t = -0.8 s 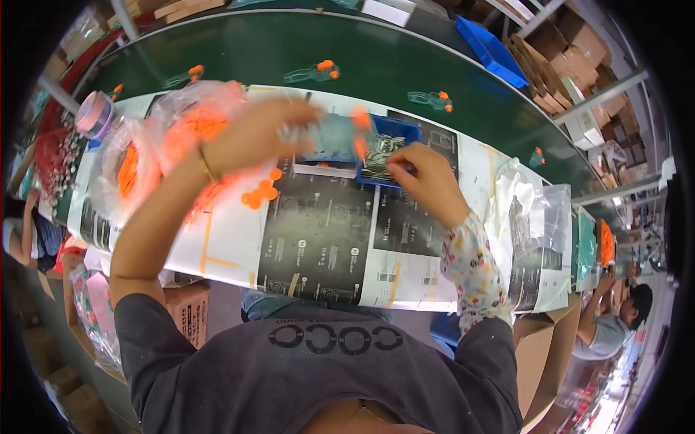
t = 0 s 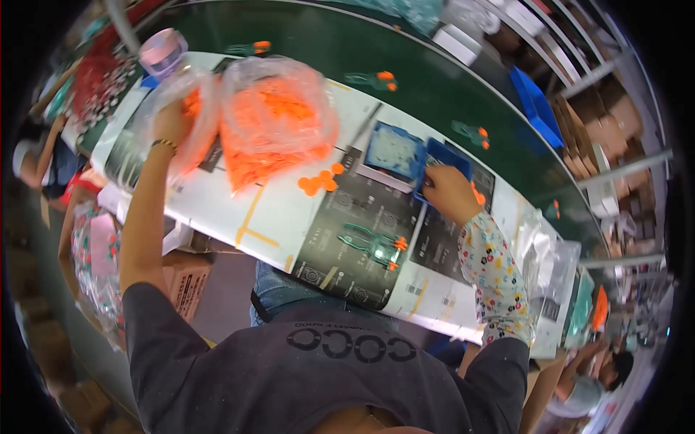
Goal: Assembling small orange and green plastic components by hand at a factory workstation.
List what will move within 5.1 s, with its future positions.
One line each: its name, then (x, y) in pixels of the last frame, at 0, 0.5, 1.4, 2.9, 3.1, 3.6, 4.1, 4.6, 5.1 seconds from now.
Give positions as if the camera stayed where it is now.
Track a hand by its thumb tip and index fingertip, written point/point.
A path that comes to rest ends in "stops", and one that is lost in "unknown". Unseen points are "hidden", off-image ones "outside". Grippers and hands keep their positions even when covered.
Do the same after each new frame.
orange plastic disc: hidden hidden (362, 180) (386, 208) (384, 220) hidden hidden hidden hidden
orange plastic disc: hidden hidden hidden hidden hidden hidden hidden (258, 118) (376, 194)
thin metal pin: hidden hidden (386, 185) hidden (391, 215) hidden hidden hidden (379, 203)
small dark metal tool: hidden hidden (429, 214) (431, 225) (431, 237) (434, 225) (437, 216) (421, 229) (409, 238)
left hand: (185, 112)/(183, 110) (172, 130)/(175, 121) (350, 177)/(353, 178) (372, 220)/(368, 214) (378, 226)/(372, 218) (319, 222)/(320, 217) (181, 125)/(180, 124) (248, 122)/(250, 118) (367, 199)/(361, 198)
right hand: (426, 187)/(429, 184) (435, 181)/(438, 178) (400, 192)/(403, 191) (393, 212)/(390, 213) (397, 216)/(397, 214) (409, 184)/(408, 183) (414, 197)/(412, 196) (394, 208)/(395, 205) (385, 207)/(390, 208)

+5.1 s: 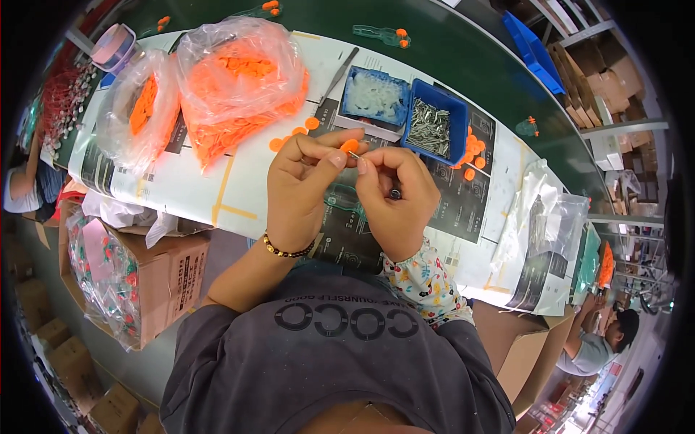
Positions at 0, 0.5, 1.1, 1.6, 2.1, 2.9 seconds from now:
orange plastic disc: (350, 146) (355, 162) (390, 173) (364, 157) (371, 162) (388, 189)
orange plastic disc: hidden hidden hidden (351, 142) (362, 153) (387, 183)
thin metal pin: (355, 156) (374, 165) (396, 176) (366, 158) (365, 158) hidden
small dark metal tool: (395, 194) (403, 177) (432, 189) (404, 199) (406, 203) (441, 196)
left hand: (338, 153)/(331, 153) (348, 175)/(342, 172) (253, 66)/(255, 58) (338, 142)/(337, 142) (354, 168)/(347, 163) (383, 202)/(385, 177)
right hand: (362, 160)/(368, 160) (365, 163)/(364, 164) (397, 172)/(395, 174) (371, 165)/(378, 164) (376, 168)/(382, 168) (398, 196)/(403, 182)

